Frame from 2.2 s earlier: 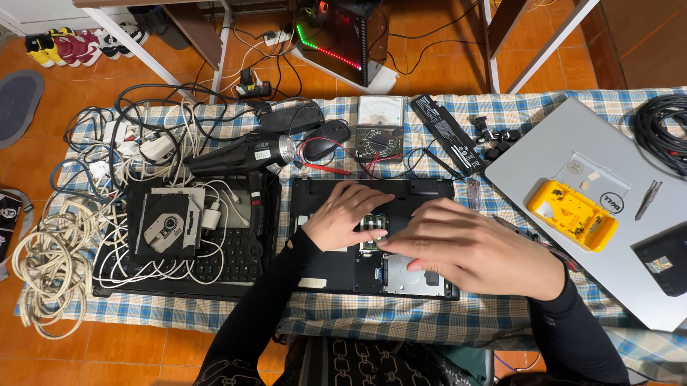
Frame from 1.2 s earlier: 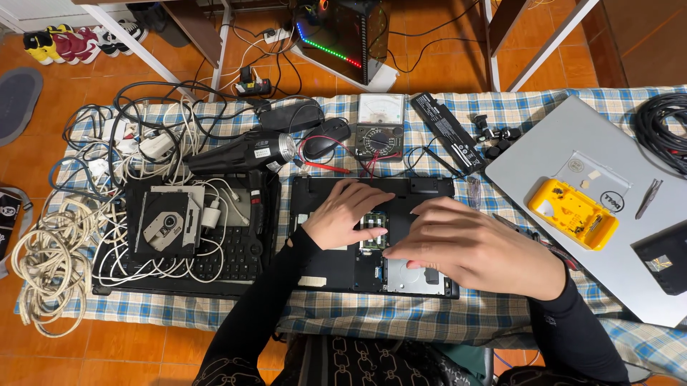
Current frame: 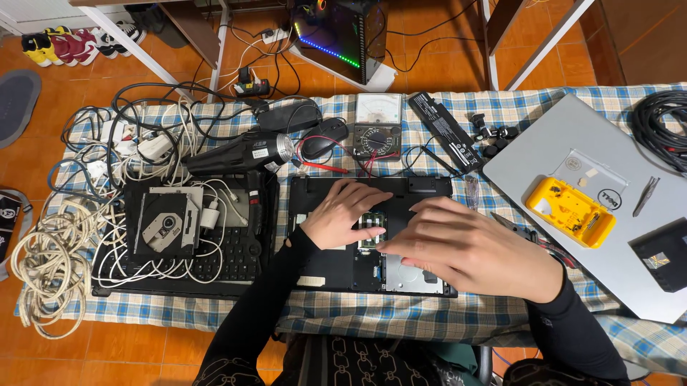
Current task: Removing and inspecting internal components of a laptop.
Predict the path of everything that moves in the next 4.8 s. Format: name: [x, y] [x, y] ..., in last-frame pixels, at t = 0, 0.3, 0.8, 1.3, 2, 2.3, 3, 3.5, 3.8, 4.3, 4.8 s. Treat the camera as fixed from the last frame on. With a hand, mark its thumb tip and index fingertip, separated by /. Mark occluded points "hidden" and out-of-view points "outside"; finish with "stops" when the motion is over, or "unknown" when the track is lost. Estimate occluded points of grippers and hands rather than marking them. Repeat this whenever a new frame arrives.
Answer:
right hand: [410, 271]/[386, 247] [409, 269]/[382, 243] [403, 273]/[379, 248] [411, 274]/[384, 245] [410, 271]/[382, 252] [405, 269]/[375, 248] [398, 267]/[366, 240] [401, 265]/[374, 238] [412, 259]/[376, 235] [409, 265]/[384, 241] [406, 271]/[385, 245]

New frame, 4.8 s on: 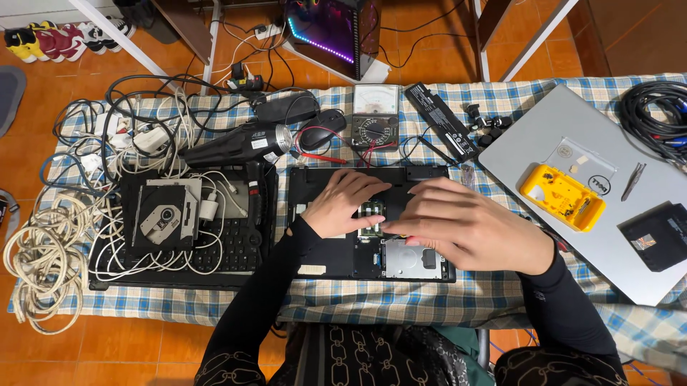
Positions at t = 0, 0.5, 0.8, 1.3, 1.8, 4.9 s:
red and yellow screwdriver: [403, 237] [412, 238] [413, 233] [580, 181] outside [668, 235]
left hand: [381, 221]/[386, 185] [382, 220]/[387, 185] [382, 221]/[388, 187] [339, 183]/[339, 202] [300, 251]/[305, 272] [277, 310]/[267, 307]
right hand: [409, 251]/[389, 226] [410, 260]/[397, 233] [411, 257]/[401, 231] [574, 193]/[596, 165] outside outside

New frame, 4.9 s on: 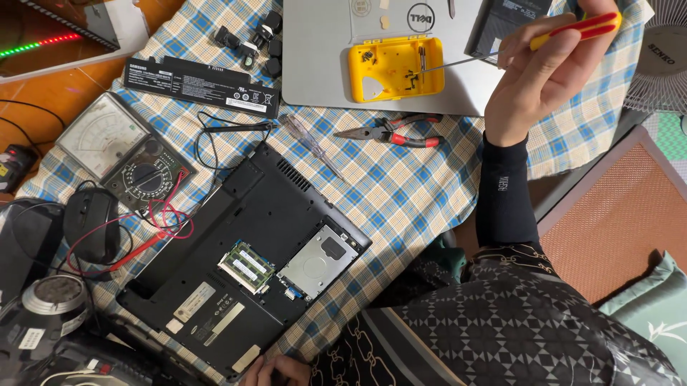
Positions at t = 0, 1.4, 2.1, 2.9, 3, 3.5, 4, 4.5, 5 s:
red and yellow screwdriver: [537, 43] [535, 49] [527, 34] [535, 39] [538, 37] [557, 38] [533, 36] stops
right hand: [568, 42]/[576, 5] [568, 51]/[571, 13] [559, 28]/[561, 0] [569, 32]/[565, 8] [574, 25]/[573, 2] [597, 29]/[594, 7] [567, 29]/[564, 8] [575, 30]/[573, 5] [569, 34]/[568, 10]

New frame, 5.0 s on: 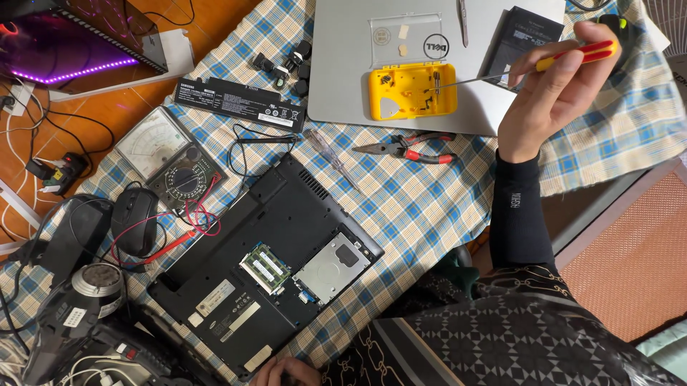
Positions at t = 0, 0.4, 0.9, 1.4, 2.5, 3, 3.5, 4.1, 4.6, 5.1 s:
red and yellow screwdriver: [541, 64] [545, 65] [549, 67] [535, 75] [513, 71] [556, 65] [545, 64] [551, 63] [546, 30] [466, 125]
left hand: [284, 356]/[277, 361] [284, 356]/[276, 360] [283, 357]/[276, 360] [285, 353]/[278, 357] [278, 354]/[279, 360] [281, 350]/[281, 358] [288, 346]/[283, 350] [290, 345]/[284, 350] [280, 347]/[267, 346] [358, 317]/[290, 313]
right hand: [574, 60]/[573, 38] [578, 59]/[577, 37] [585, 61]/[584, 40] [563, 76]/[562, 53] [536, 85]/[531, 80] [589, 62]/[587, 43] [580, 63]/[581, 36] [585, 62]/[584, 36] [592, 36]/[561, 39] [489, 123]/[486, 99]

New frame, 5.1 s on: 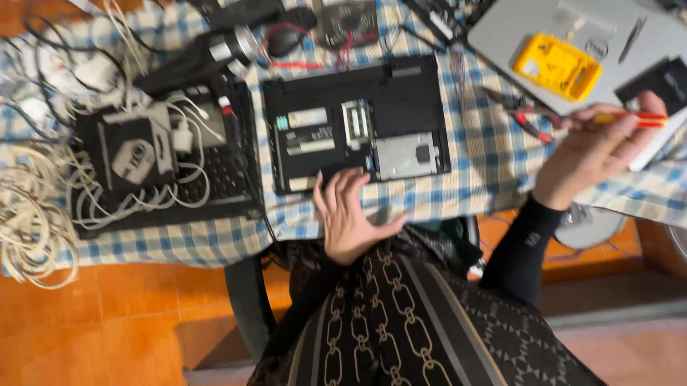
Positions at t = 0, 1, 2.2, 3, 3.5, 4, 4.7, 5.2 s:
red and yellow screwdriver: [599, 119] [546, 167] [444, 122] [422, 130] [406, 149] [417, 143] [418, 140] [419, 148]
left hand: [405, 216]/[361, 173] [398, 220]/[380, 176] [349, 198]/[392, 168] [353, 192]/[388, 168] [358, 196]/[388, 173] [354, 201]/[388, 172] stops
right hand: [625, 123]/[633, 105] [564, 173]/[603, 155] [440, 124]/[461, 93] [418, 136]/[427, 100] [409, 144]/[402, 113] [420, 141]/[422, 108] [427, 139]/[428, 106] [412, 148]/[418, 125]

